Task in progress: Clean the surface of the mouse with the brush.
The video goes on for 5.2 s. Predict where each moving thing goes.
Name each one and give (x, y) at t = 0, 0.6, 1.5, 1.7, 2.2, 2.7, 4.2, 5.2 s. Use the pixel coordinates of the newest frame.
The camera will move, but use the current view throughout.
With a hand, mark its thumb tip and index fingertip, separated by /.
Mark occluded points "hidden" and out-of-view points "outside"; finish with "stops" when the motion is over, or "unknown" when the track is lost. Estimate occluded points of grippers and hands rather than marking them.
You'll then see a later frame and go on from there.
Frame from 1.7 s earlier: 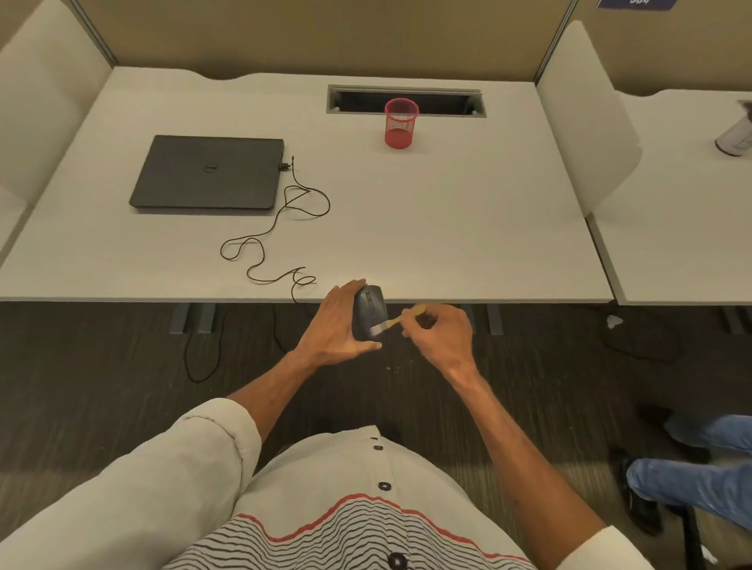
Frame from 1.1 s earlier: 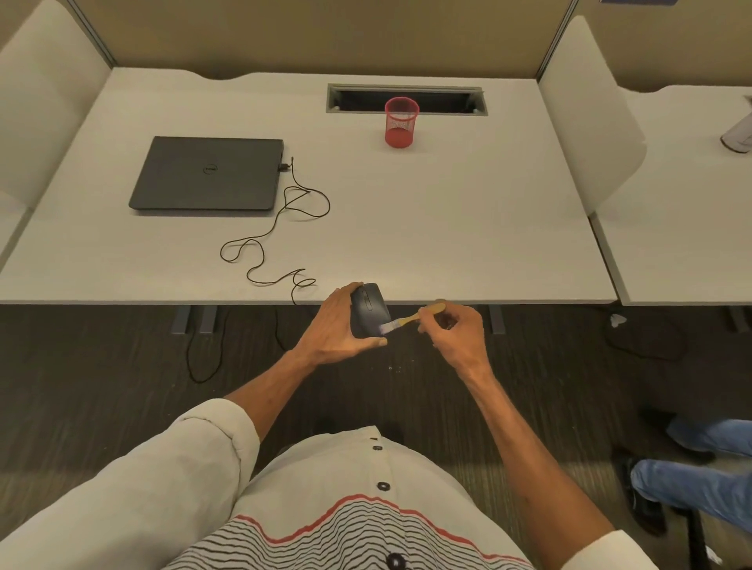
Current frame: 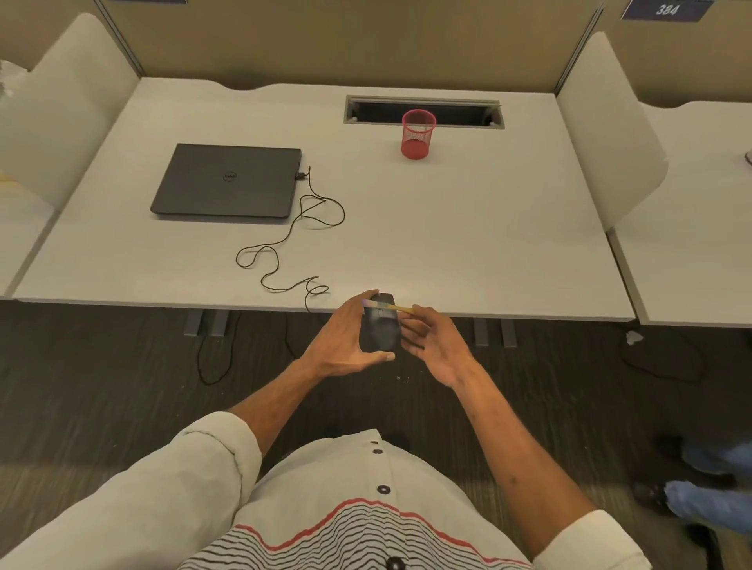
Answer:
black wired computer mouse: (380, 324) (372, 325) (364, 321) (365, 321) (363, 321) (366, 324) (372, 324) (360, 318)
small yellow-handled brush: (397, 309) (382, 312) (394, 292) (392, 294) (396, 307) (391, 334) (394, 312) (403, 314)
left hand: (394, 356)/(377, 293) (385, 354)/(373, 287) (380, 350)/(366, 289) (380, 349)/(364, 288) (380, 350)/(365, 287) (382, 352)/(367, 292) (388, 352)/(373, 288) (377, 349)/(361, 286)
right hand: (413, 309)/(404, 314) (401, 312)/(393, 316) (404, 287)/(406, 292) (398, 291)/(402, 294) (400, 295)/(403, 307) (392, 314)/(400, 331) (401, 305)/(403, 310) (413, 303)/(409, 319)

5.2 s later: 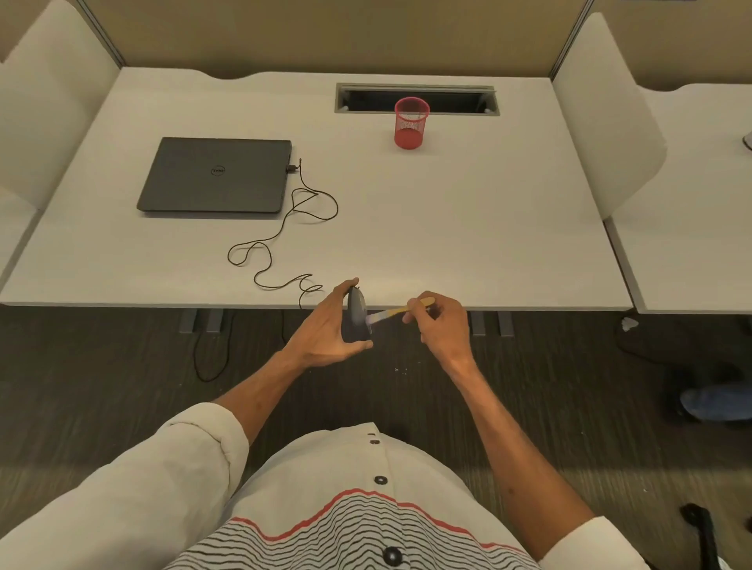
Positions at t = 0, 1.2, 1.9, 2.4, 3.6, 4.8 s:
black wired computer mouse: (356, 315) (363, 329) (366, 339) (362, 337) (365, 332) (356, 331)
small yellow-handled brush: (399, 310) (408, 298) (395, 313) (403, 317) (415, 323) (409, 330)
left hand: (374, 346)/(356, 282) (377, 359)/(362, 284) (378, 370)/(365, 296) (375, 368)/(361, 294) (379, 364)/(364, 289) (368, 362)/(352, 289)
right hand: (410, 299)/(406, 315) (423, 292)/(414, 299) (410, 306)/(402, 313) (417, 311)/(412, 316) (430, 317)/(422, 325) (422, 323)/(415, 334)

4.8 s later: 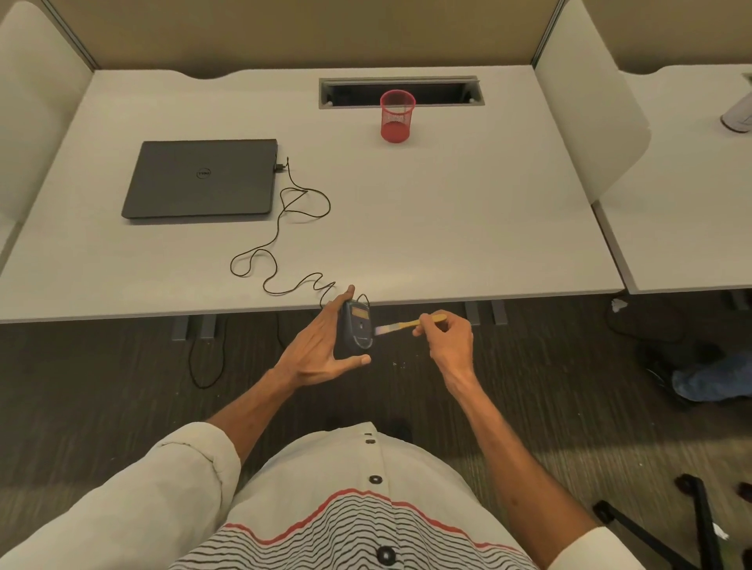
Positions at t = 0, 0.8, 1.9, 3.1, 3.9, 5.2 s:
small yellow-handled brush: (409, 324) (394, 326) (404, 328) (387, 320) (375, 302) (369, 294)
right hand: (422, 317)/(416, 328) (408, 317)/(403, 325) (419, 321)/(415, 328) (404, 311)/(397, 321) (392, 306)/(385, 306) (375, 305)/(366, 311)

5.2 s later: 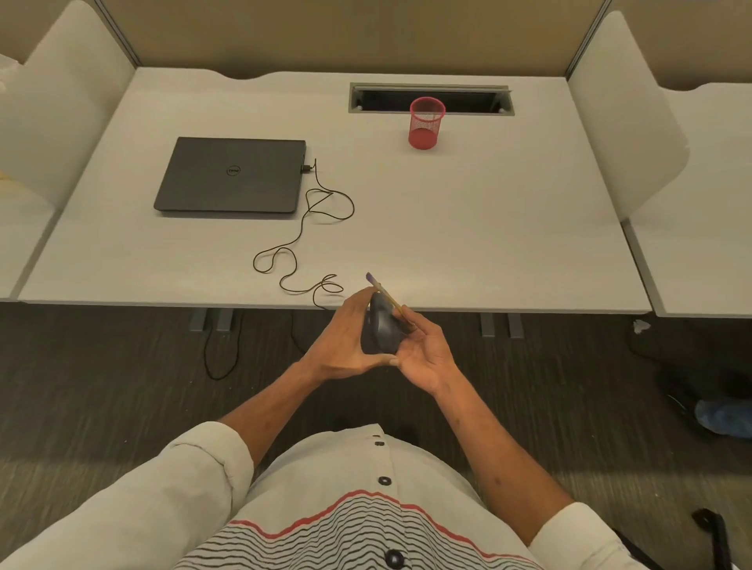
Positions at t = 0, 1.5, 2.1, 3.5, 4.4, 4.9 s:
black wired computer mouse: (383, 326) (374, 320) (371, 321) (365, 313) stops
small yellow-handled brush: (389, 299) (401, 301) (392, 296) (396, 330) (399, 327) (407, 321)
left hand: (395, 361)/(378, 292) (389, 349)/(366, 284) (387, 350)/(366, 284) (385, 344)/(353, 280) stops
right hand: (395, 310)/(385, 315) (411, 291)/(416, 300) (395, 302)/(392, 295) (397, 315)/(398, 326) (402, 316)/(398, 324) (413, 310)/(408, 318)

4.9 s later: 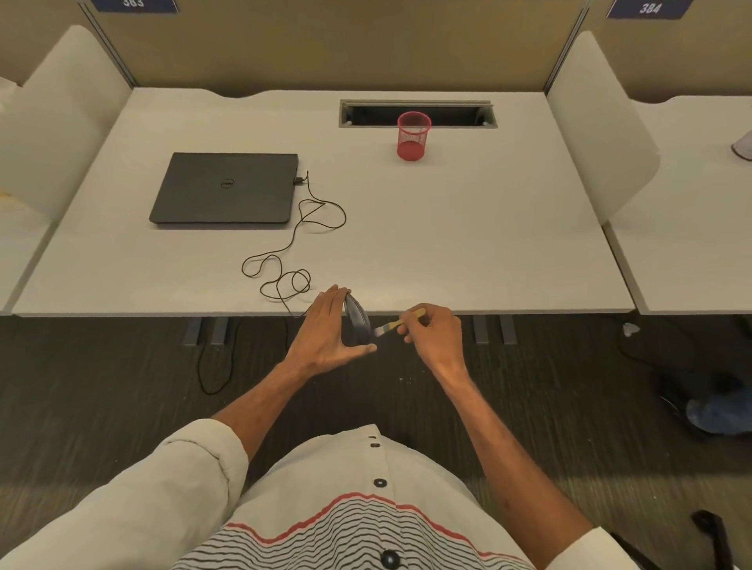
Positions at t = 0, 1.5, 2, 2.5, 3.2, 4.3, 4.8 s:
small yellow-handled brush: (399, 322) (391, 328) (389, 327) (380, 301) (375, 310) (387, 320) (378, 310)
right hand: (404, 312)/(400, 319) (393, 315)/(392, 327) (392, 316)/(389, 327) (380, 305)/(373, 297) (374, 310)/(371, 306) (390, 314)/(389, 316) (380, 300)/(380, 309)

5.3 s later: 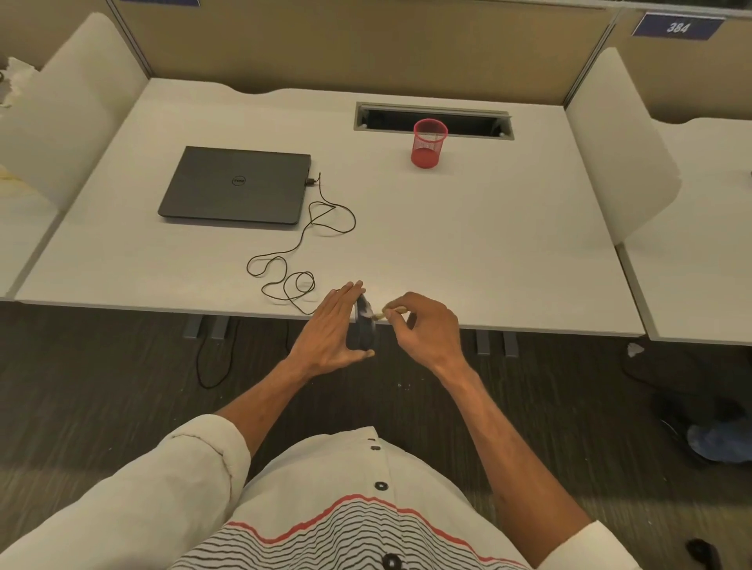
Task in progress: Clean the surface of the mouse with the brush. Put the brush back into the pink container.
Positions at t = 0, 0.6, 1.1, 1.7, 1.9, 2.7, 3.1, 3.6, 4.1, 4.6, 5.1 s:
black wired computer mouse: (362, 323) (358, 324) (358, 325) (355, 323) (355, 321) (367, 315) (385, 308) (400, 266) (388, 219) stops
small yellow-handled brush: (385, 314) (389, 307) (386, 306) (386, 309) (384, 338) (402, 329) (423, 286) (436, 258) (405, 211) stops
left hand: (378, 352)/(359, 285) (375, 353)/(355, 284) (375, 355)/(356, 286) (374, 353)/(350, 286) (372, 351)/(346, 286) (386, 341)/(357, 283) (406, 338)/(376, 274) (420, 293)/(388, 234) (404, 244)/(381, 189) (394, 236)/(376, 193) (395, 237)/(386, 198)
right hand: (387, 310)/(386, 310) (386, 303)/(384, 304) (386, 302)/(385, 301) (385, 306)/(384, 305) (384, 324)/(385, 336) (404, 320)/(403, 326) (436, 296)/(433, 290) (438, 272)/(425, 274) (387, 215)/(408, 232) (378, 216)/(400, 226) (382, 218)/(406, 229)

